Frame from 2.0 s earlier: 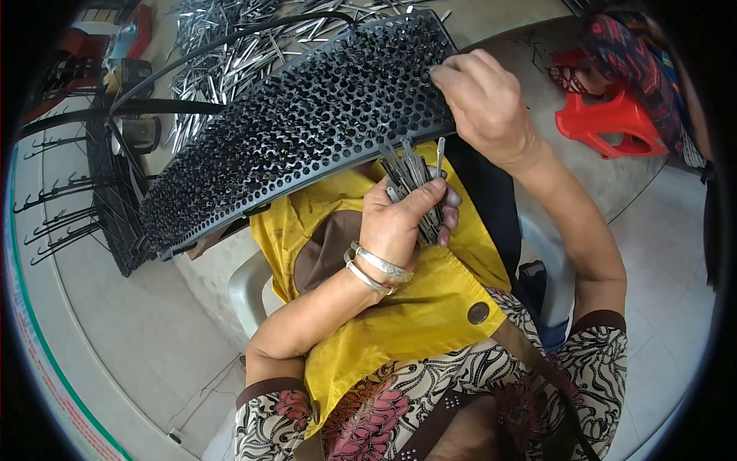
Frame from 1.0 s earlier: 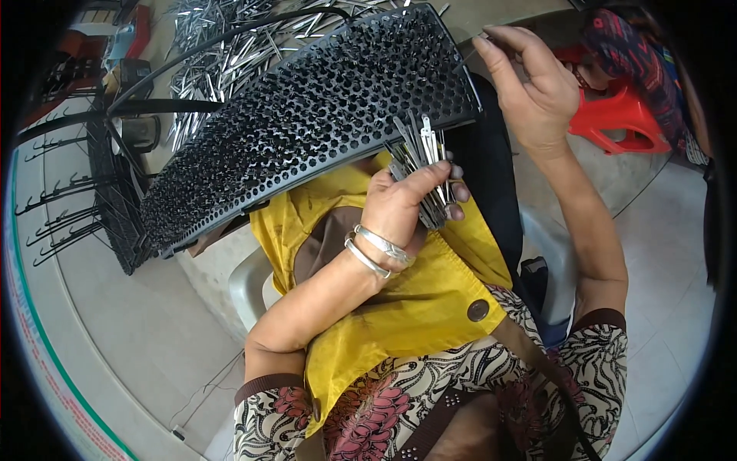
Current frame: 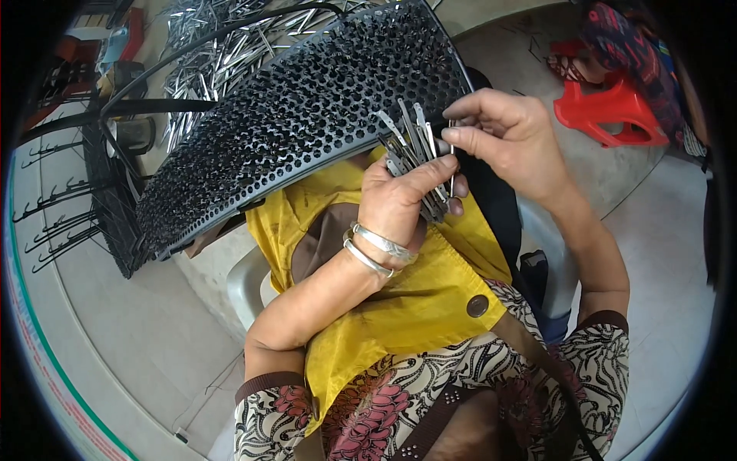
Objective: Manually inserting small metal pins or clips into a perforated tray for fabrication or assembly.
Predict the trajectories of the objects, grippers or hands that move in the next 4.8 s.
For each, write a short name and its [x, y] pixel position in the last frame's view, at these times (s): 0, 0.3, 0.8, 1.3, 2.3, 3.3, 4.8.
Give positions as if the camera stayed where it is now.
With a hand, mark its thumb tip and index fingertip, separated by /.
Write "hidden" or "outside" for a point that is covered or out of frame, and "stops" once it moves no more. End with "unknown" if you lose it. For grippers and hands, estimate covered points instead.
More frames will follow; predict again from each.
bundle of flat metal pins: [419, 164] [417, 165] [419, 170] [416, 168] [413, 166] [406, 173] [386, 195]
flat metal pin: [451, 156] [478, 75] hidden hidden hidden hidden hidden
flat metal pin: hidden hidden [447, 156] [447, 154] [467, 104] hidden hidden
left hand: [452, 159]/[449, 150] [441, 159]/[445, 150] [449, 166]/[444, 158] [447, 164]/[440, 153] [440, 156]/[441, 150] [436, 164]/[435, 159] [418, 185]/[418, 177]
right hand: [455, 127]/[453, 109] [488, 51]/[490, 35] [455, 49]/[451, 34] [458, 43]/[454, 32] [484, 75]/[485, 65] [438, 146]/[432, 127] [415, 154]/[408, 132]

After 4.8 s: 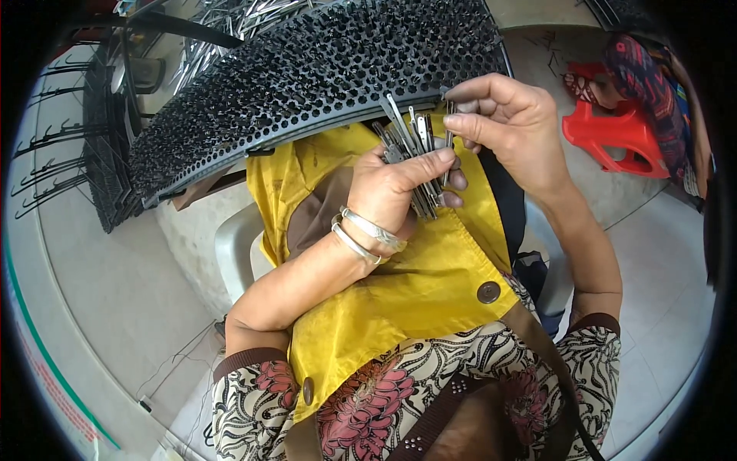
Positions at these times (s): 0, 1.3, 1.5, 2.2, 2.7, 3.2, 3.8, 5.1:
flat metal pin: hidden [446, 136] [447, 135] [450, 67] hidden hidden hidden hidden
flat metal pin: hidden hidden hidden hidden hidden [467, 143] [472, 55] hidden
flat metal pin: hidden hidden hidden hidden hidden hidden [453, 128] [486, 55]
right hand: [451, 123]/[446, 102] [447, 47]/[456, 34] [438, 61]/[441, 50] [460, 51]/[470, 33] [438, 102]/[439, 90] [474, 123]/[477, 122] [488, 31]/[500, 28] [502, 41]/[511, 26]

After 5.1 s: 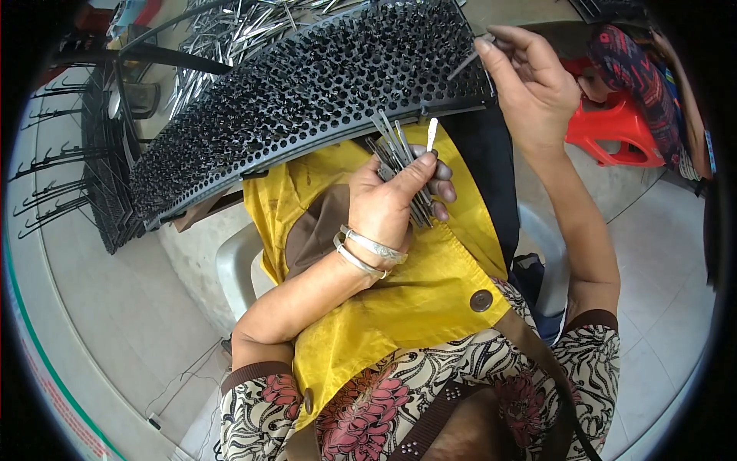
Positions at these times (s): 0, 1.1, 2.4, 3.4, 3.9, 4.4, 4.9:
bundle of flat metal pins: [404, 169] [411, 167] [427, 182] [431, 190] [417, 187] [399, 203] [404, 226]
flat metal pin: hidden hidden hidden hidden hidden [429, 170] [437, 191]
left hand: [430, 156]/[433, 157] [437, 155]/[438, 153] [456, 179]/[458, 177] [462, 193]/[463, 195] [442, 185]/[445, 177] [425, 192]/[427, 194] [429, 220]/[430, 222]
right hand: [480, 48]/[487, 32] [447, 125]/[443, 112] [435, 70]/[430, 63] [433, 133]/[432, 123] [438, 141]/[437, 144] [433, 146]/[430, 148] [434, 157]/[436, 158]

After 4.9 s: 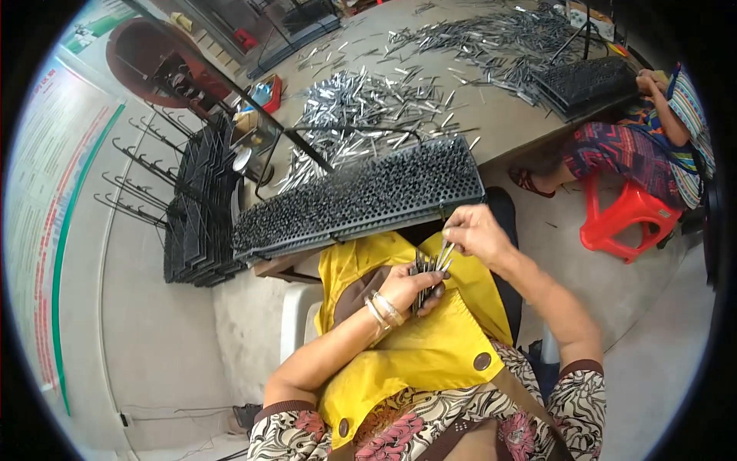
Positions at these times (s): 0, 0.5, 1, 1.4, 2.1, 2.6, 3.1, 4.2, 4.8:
flat metal pin: [446, 255] [470, 185] hidden hidden hidden hidden hidden hidden hidden
flat metal pin: hidden [422, 247] [436, 240] [437, 249] [437, 251] [436, 252] [436, 252] [443, 252] [453, 180]
flat metal pin: hidden [415, 238] [431, 230] [431, 241] stops
left hand: [440, 273]/[442, 277] [422, 255]/[427, 257] [434, 248]/[440, 250] [433, 258]/[440, 260] [431, 259]/[441, 261] [433, 261]/[440, 264] stops
right hand: [444, 233]/[445, 235] [480, 167]/[482, 165] [460, 162]/[462, 157] [454, 178]/[452, 173] [451, 181]/[448, 172] [449, 172]/[444, 164] [447, 170]/[445, 163] [446, 238]/[446, 239] [466, 164]/[468, 163]

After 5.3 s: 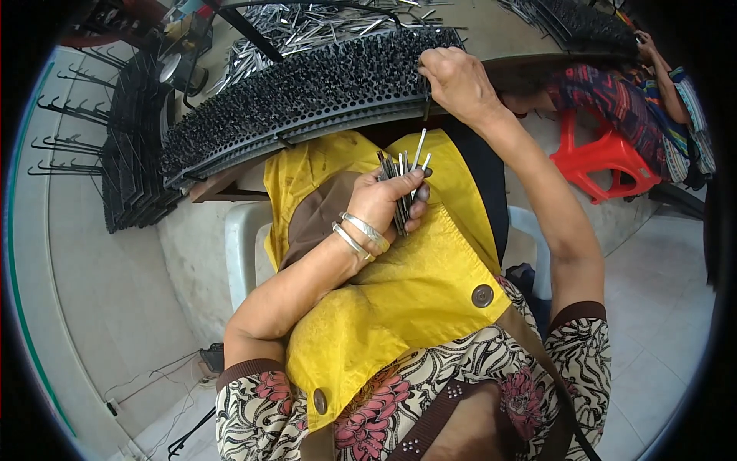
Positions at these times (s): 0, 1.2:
flat metal pin: [419, 149] [460, 105]
left hand: [420, 171]/[423, 177] [420, 187]/[421, 187]
right hand: [426, 68]/[430, 64] [471, 86]/[469, 81]

